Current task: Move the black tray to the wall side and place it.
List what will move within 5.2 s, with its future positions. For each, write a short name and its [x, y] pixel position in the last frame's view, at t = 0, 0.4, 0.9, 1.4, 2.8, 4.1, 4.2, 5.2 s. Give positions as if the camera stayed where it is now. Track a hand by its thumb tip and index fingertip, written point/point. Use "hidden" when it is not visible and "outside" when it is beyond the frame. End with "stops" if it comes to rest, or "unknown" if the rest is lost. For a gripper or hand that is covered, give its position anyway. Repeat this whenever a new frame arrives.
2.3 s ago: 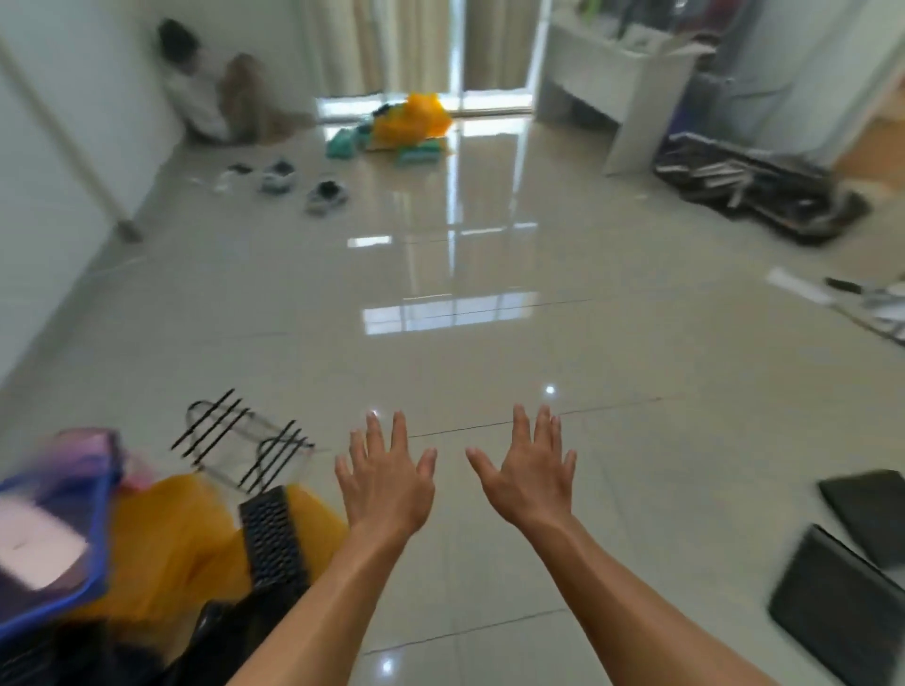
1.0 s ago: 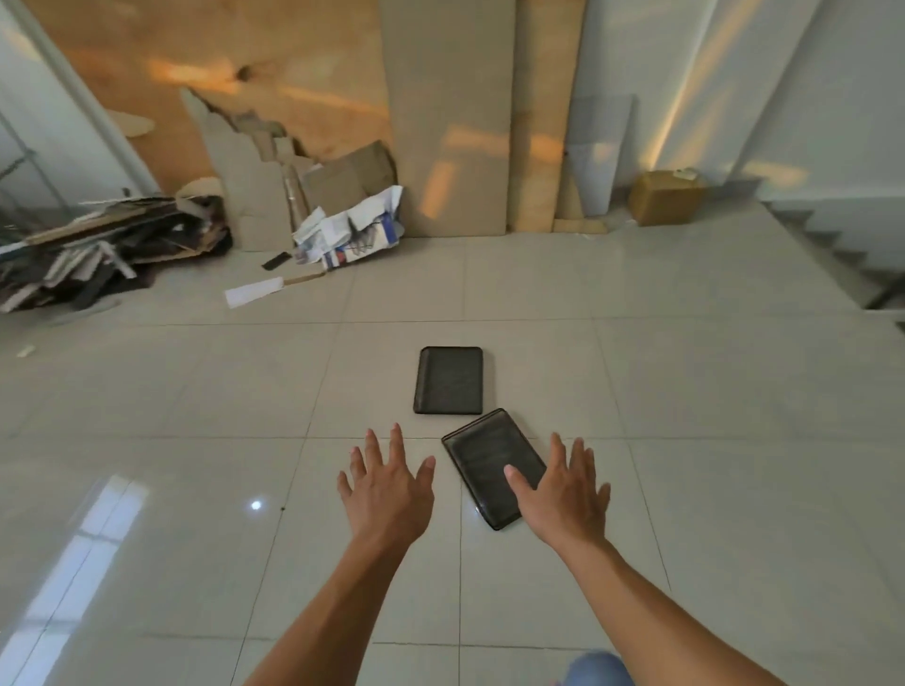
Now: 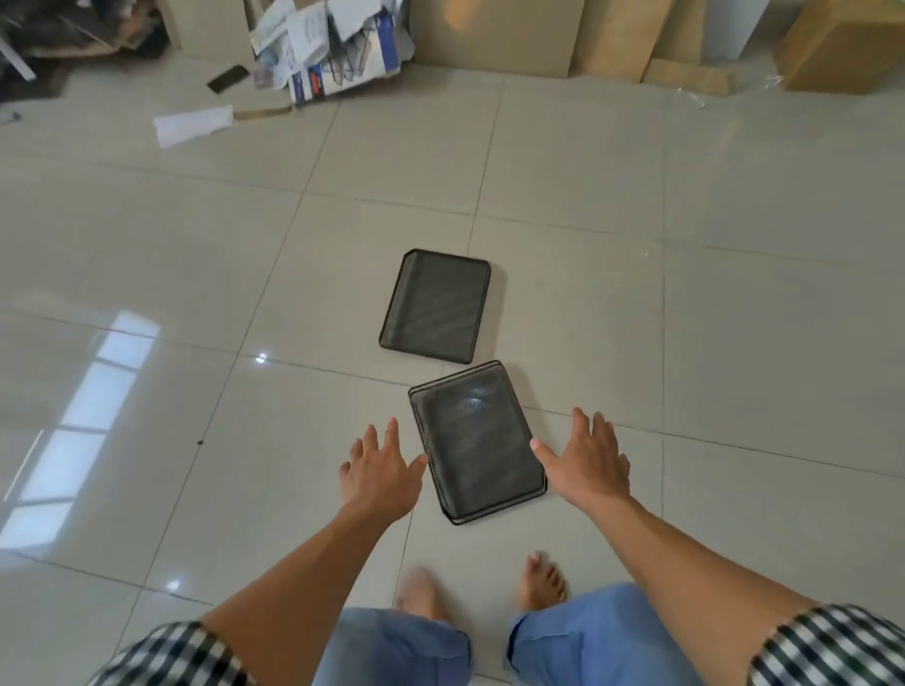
black mesh tray: [477, 441] [477, 441] [478, 450] [479, 442] [509, 373] hidden hidden hidden
left hand: [422, 450]/[387, 415] [429, 469]/[403, 446] [445, 459]/[433, 463] [436, 452]/[428, 446] [438, 374]/[439, 360] unknown
right hand: [534, 436]/[581, 406] [506, 454]/[536, 438] [503, 437]/[533, 437] [501, 439]/[528, 441] [587, 386]/[584, 404] unknown

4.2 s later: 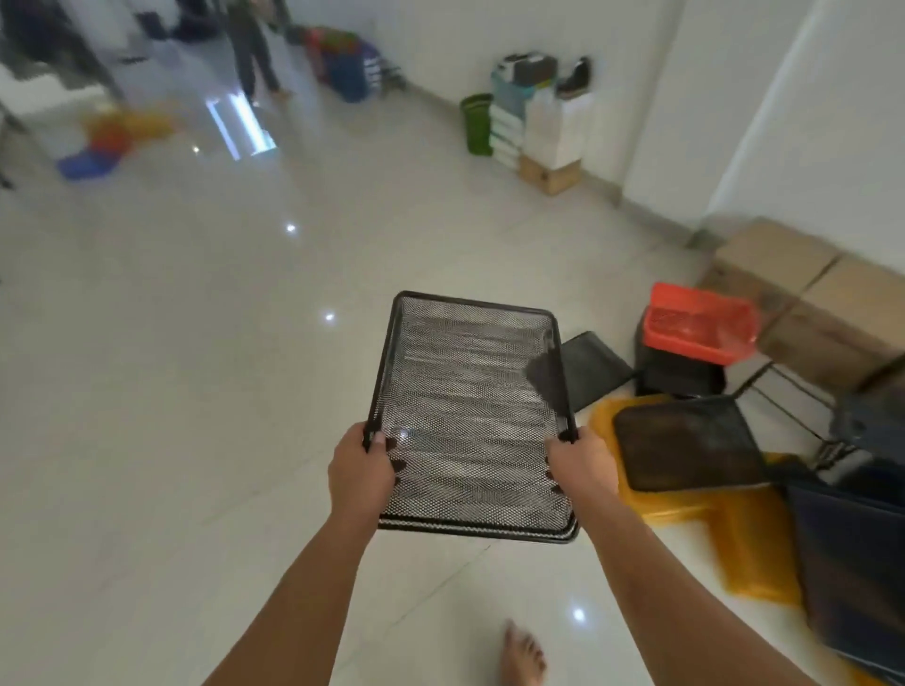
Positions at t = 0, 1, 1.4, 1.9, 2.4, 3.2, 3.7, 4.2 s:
black mesh tray: [474, 417] [646, 271] [707, 258] [738, 238] [730, 261] [724, 327] [728, 313] [728, 313]
left hand: [375, 434]/[382, 422] [584, 233]/[585, 239] [662, 209]/[661, 213] [701, 192]/[699, 200] [708, 226]/[709, 230] [685, 300]/[687, 302] [697, 294]/[714, 295] [725, 329]/[764, 337]
right hand: [551, 439]/[554, 442] [681, 313]/[695, 331] [716, 299]/[731, 327] [758, 278]/[763, 292] [710, 276]/[710, 296] [675, 305]/[667, 325] [695, 312]/[705, 337] [717, 348]/[723, 385]

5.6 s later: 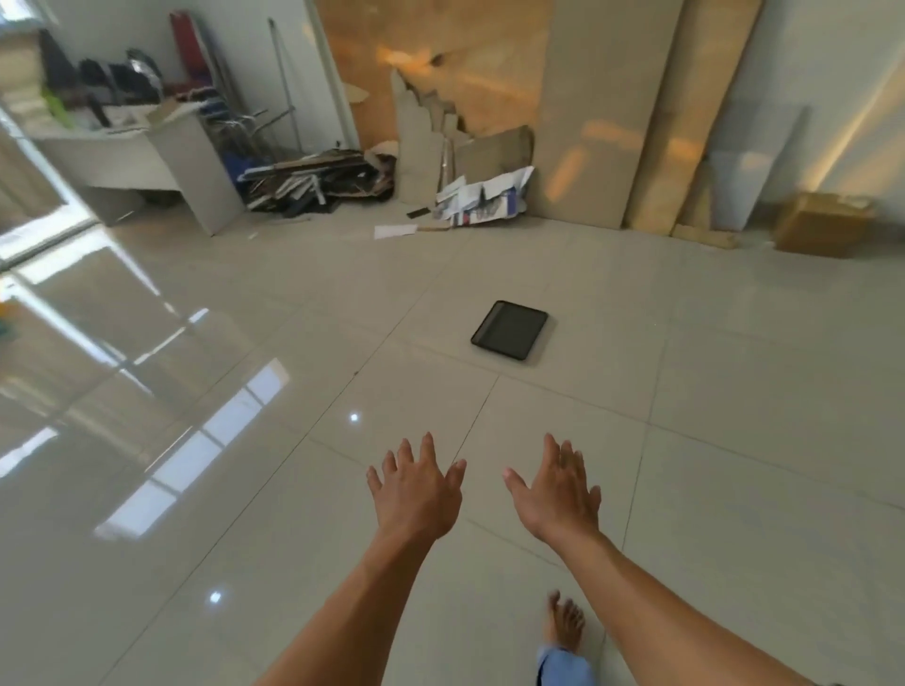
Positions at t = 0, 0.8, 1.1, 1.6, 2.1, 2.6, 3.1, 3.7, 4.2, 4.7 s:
black mesh tray: [509, 330] [509, 330] [509, 330] [509, 330] [509, 330] [509, 330] [508, 328] [486, 278] [445, 228] [421, 233]
left hand: [457, 455]/[422, 429] [505, 252]/[481, 246] [504, 226]/[486, 221] [522, 211]/[505, 210] [498, 263]/[484, 262] [485, 329]/[474, 327] [478, 330]/[470, 338] [456, 292]/[459, 300] [429, 253]/[439, 259] [438, 271]/[453, 278]
right hand: [508, 464]/[554, 432] [538, 266]/[567, 256] [540, 232]/[569, 229] [556, 218]/[576, 222] [539, 266]/[554, 274] [523, 327]/[535, 337] [522, 331]/[532, 338] [516, 273]/[519, 278] [484, 227]/[486, 235] [445, 225]/[454, 231]

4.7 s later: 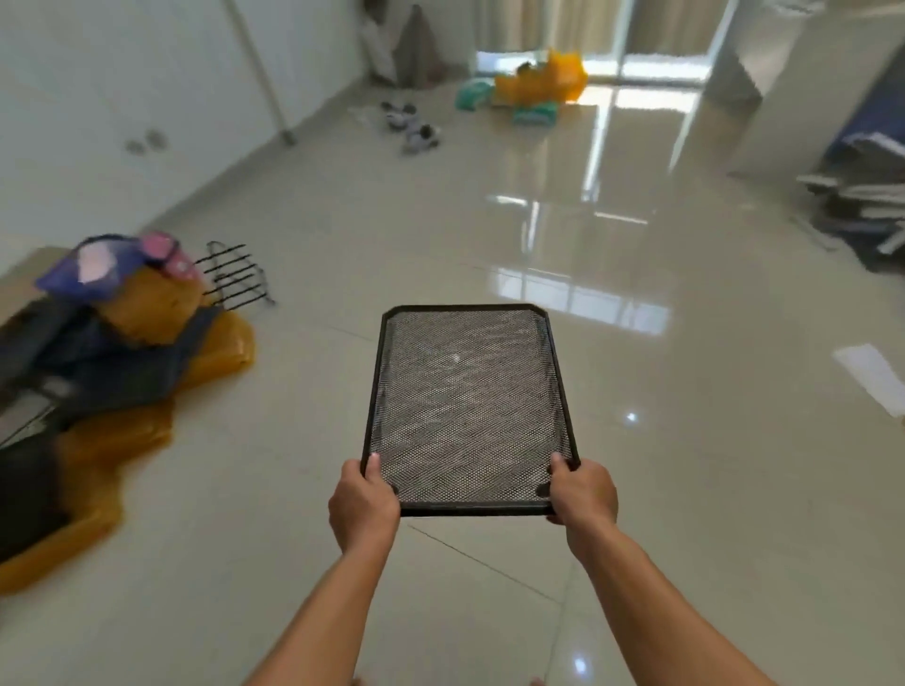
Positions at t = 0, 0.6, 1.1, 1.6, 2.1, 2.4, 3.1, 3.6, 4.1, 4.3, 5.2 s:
black mesh tray: [470, 409] [151, 483] outside outside outside outside outside outside outside outside outside
left hand: [365, 452]/[370, 481] outside/[24, 618] outside outside outside outside outside outside outside outside outside
right hand: [554, 453]/[548, 473] [242, 485]/[241, 507] [64, 497]/[67, 516] outside outside outside outside outside outside outside outside

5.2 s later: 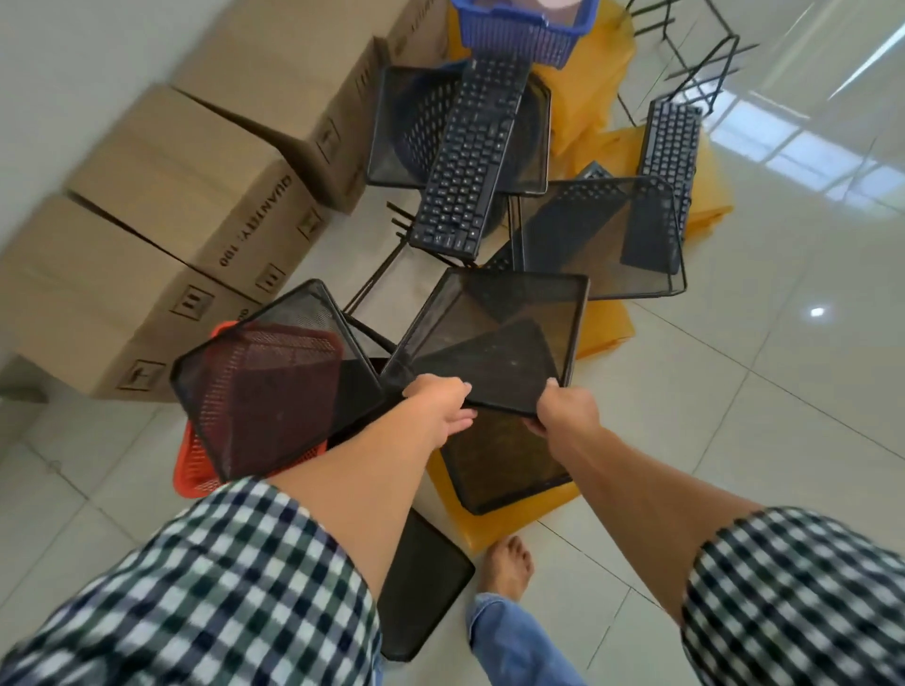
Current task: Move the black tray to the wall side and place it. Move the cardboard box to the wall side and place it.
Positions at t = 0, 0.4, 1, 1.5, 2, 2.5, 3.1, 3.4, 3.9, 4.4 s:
black mesh tray: [491, 339] [468, 322] [451, 325] stops
left hand: [462, 392]/[450, 388] [469, 396]/[428, 382] [365, 453]/[325, 396] outside outside outside outside outside [158, 230]/[153, 220] [197, 252]/[179, 259]
right hand: [553, 381]/[545, 397] [516, 374]/[547, 375] [439, 413]/[498, 374] [46, 652]/[183, 554] outside outside outside outside/[41, 194] [160, 185]/[195, 166] [219, 202]/[248, 157]

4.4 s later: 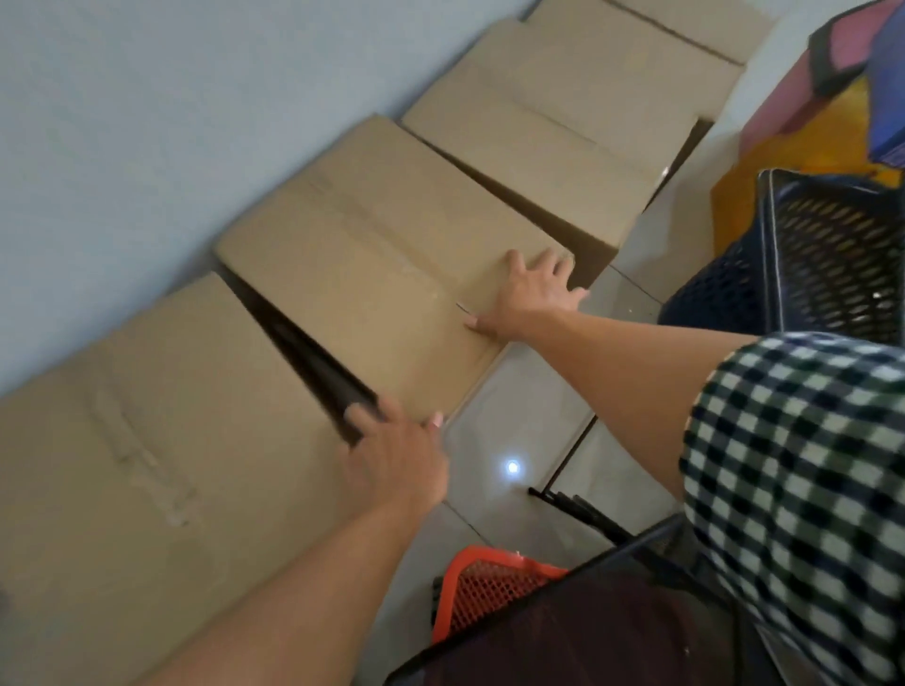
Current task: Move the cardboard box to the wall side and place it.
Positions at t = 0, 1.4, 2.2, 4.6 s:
taped brown cardboard box: [389, 269] [428, 305] [366, 199] hidden
left hand: [437, 413]/[389, 414] [443, 447]/[394, 450] [160, 634]/[73, 596] unknown
right hand: [461, 320]/[514, 256] [563, 323]/[633, 287] [763, 272]/outside unknown

